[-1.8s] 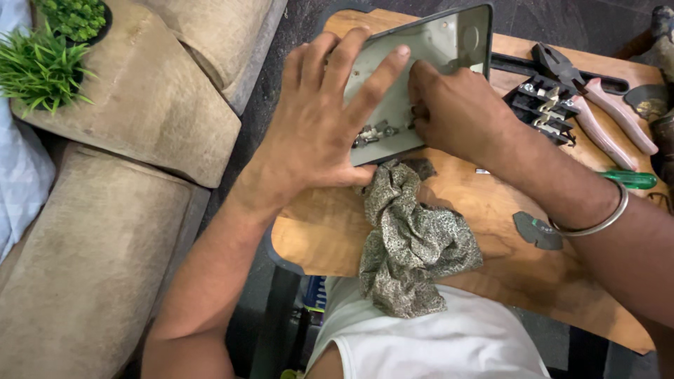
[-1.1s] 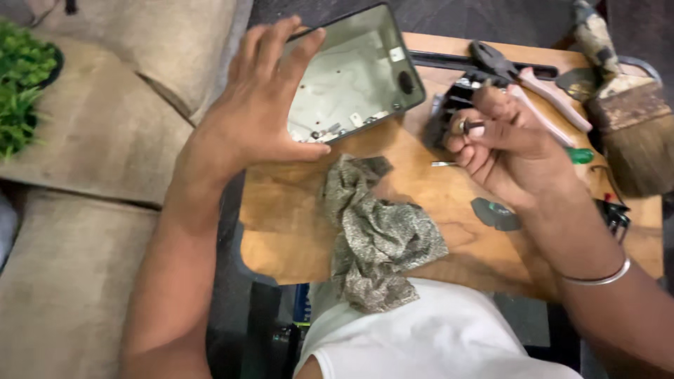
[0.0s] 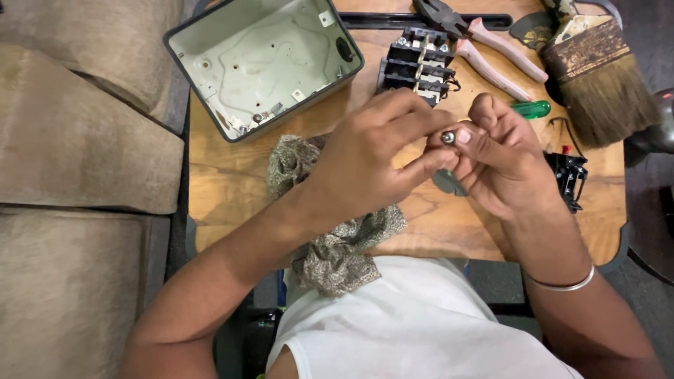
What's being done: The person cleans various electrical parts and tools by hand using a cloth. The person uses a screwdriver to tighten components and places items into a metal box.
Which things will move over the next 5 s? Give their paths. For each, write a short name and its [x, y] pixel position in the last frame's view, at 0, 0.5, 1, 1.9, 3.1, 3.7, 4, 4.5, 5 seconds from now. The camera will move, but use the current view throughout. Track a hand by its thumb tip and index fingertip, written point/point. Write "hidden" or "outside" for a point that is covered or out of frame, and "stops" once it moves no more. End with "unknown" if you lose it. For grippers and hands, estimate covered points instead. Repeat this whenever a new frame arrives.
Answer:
dark grey sandpaper scrap: [448, 182] [448, 182] [448, 182] [448, 182] [461, 182] [498, 161] [480, 127] [452, 129] [449, 128]
small round metal fastener: [449, 138] [438, 136] [440, 137] [446, 137] [477, 154] [533, 114] [525, 112] [460, 129] [460, 126]
left hand: [451, 157]/[450, 124] [438, 145]/[435, 127] [438, 147]/[440, 127] [439, 147]/[441, 129] [438, 183]/[443, 165] [482, 170]/[469, 163] [464, 131]/[476, 130] [440, 135]/[458, 125] [438, 137]/[454, 124]
right hand: [466, 133]/[486, 131] [460, 139]/[470, 127] [449, 151]/[445, 120] [450, 149]/[450, 127] [482, 160]/[479, 141] [536, 119]/[538, 94] [525, 114]/[533, 99] [470, 137]/[470, 122] [467, 132]/[470, 118]

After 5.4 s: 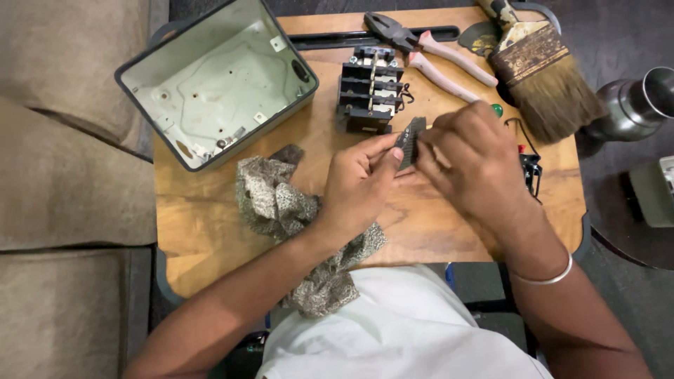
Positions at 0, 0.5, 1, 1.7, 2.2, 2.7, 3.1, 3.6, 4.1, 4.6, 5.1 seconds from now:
right hand: [421, 146]/[427, 136] [418, 154]/[430, 154] [411, 161]/[422, 159] [420, 146]/[430, 146] [421, 147]/[432, 145] [419, 149]/[430, 147] [409, 165]/[419, 161] [404, 168]/[417, 165] [429, 150]/[437, 138] [421, 163]/[424, 158] [433, 144]/[436, 141]

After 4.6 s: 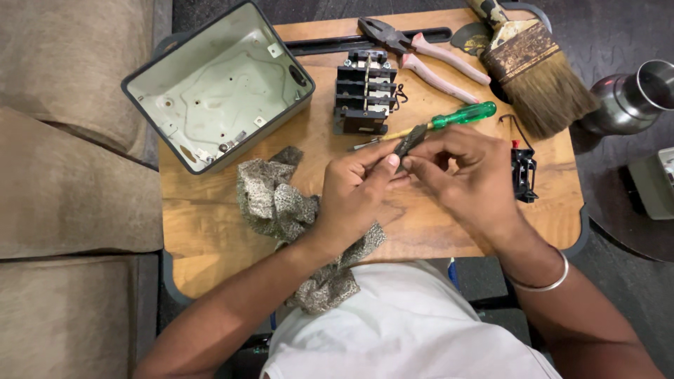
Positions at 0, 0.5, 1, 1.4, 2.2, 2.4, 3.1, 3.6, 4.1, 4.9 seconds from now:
right hand: [415, 164]/[417, 159] [426, 145]/[428, 142] [421, 159]/[423, 159] [428, 144]/[428, 142] [420, 159]/[423, 162] [425, 155]/[424, 155] [425, 158]/[425, 159] [425, 151]/[427, 151] [427, 150]/[436, 141] [426, 150]/[430, 138]

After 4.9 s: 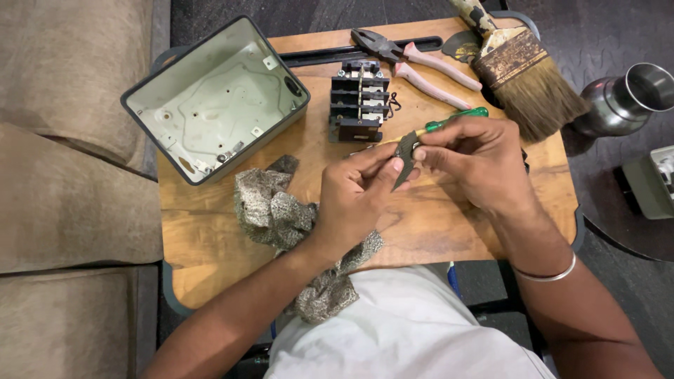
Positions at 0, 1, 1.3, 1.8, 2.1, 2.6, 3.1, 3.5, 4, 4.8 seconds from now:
small round metal fastener: [415, 151] [399, 156] [400, 155] [401, 153] [402, 152] [403, 150] [403, 149] [400, 158] [397, 155] [393, 150]
left hand: [400, 163]/[412, 144] [391, 159]/[400, 143] [391, 157]/[399, 139] [392, 160]/[401, 144] [392, 166]/[400, 148] [391, 162]/[399, 142] [391, 163]/[402, 147] [385, 157]/[402, 151] [386, 158]/[395, 144] [398, 162]/[400, 151]
right hand: [418, 152]/[422, 140] [408, 157]/[413, 155] [403, 159]/[406, 155] [409, 152]/[411, 148] [414, 149]/[413, 146] [408, 160]/[408, 155] [406, 158]/[411, 152] [426, 144]/[425, 133] [404, 165]/[411, 145] [415, 159]/[414, 156]

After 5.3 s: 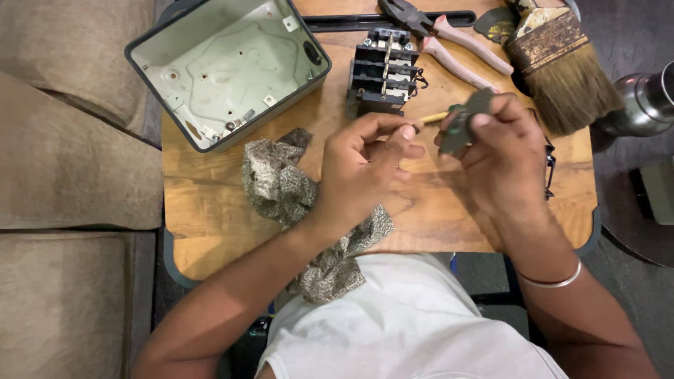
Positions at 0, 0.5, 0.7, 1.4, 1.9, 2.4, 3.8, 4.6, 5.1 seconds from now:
dark grey sandpaper scrap: [463, 122] [457, 136] [458, 133] [440, 151] [440, 152] [443, 153] [442, 166] [444, 145] [443, 146]
small round metal fastener: [416, 128] [431, 136] [432, 136] [429, 135] hidden hidden hidden hidden hidden
left hand: [407, 136]/[413, 130] [422, 140]/[430, 138] [421, 139]/[430, 140] [419, 138]/[426, 146] [421, 137]/[426, 150] [424, 140]/[430, 151] [429, 141]/[432, 153] [426, 144]/[428, 151] [424, 141]/[429, 155]
right hand: [478, 115]/[477, 110] [472, 148]/[476, 129] [463, 139]/[480, 108] [457, 135]/[458, 133] [461, 139]/[460, 133] [470, 134]/[470, 136] [464, 156]/[464, 150] [468, 137]/[465, 133] [468, 139]/[466, 136]

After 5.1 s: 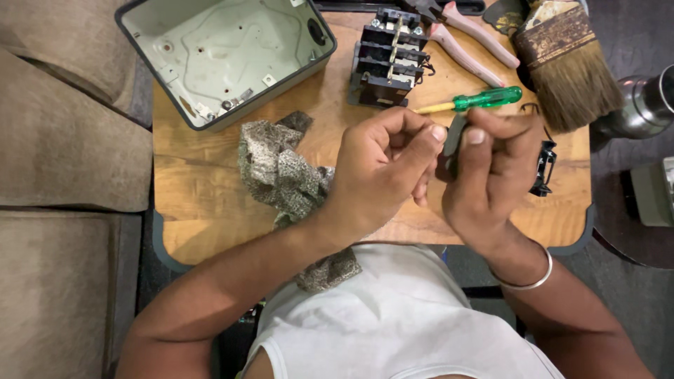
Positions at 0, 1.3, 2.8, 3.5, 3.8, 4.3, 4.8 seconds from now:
dark grey sandpaper scrap: [454, 140] [458, 161] [452, 163] [447, 152] stops
left hand: [438, 133]/[441, 148] [442, 143]/[437, 152] [441, 153]/[438, 156] [443, 140]/[437, 137] [438, 149]/[436, 152] [432, 141]/[429, 147] [431, 144]/[431, 149]
right hand: [480, 134]/[479, 131] [480, 148]/[480, 139] [472, 149]/[470, 142] [465, 139]/[465, 130] [463, 136]/[462, 127] [460, 138]/[460, 127] [459, 140]/[459, 130]

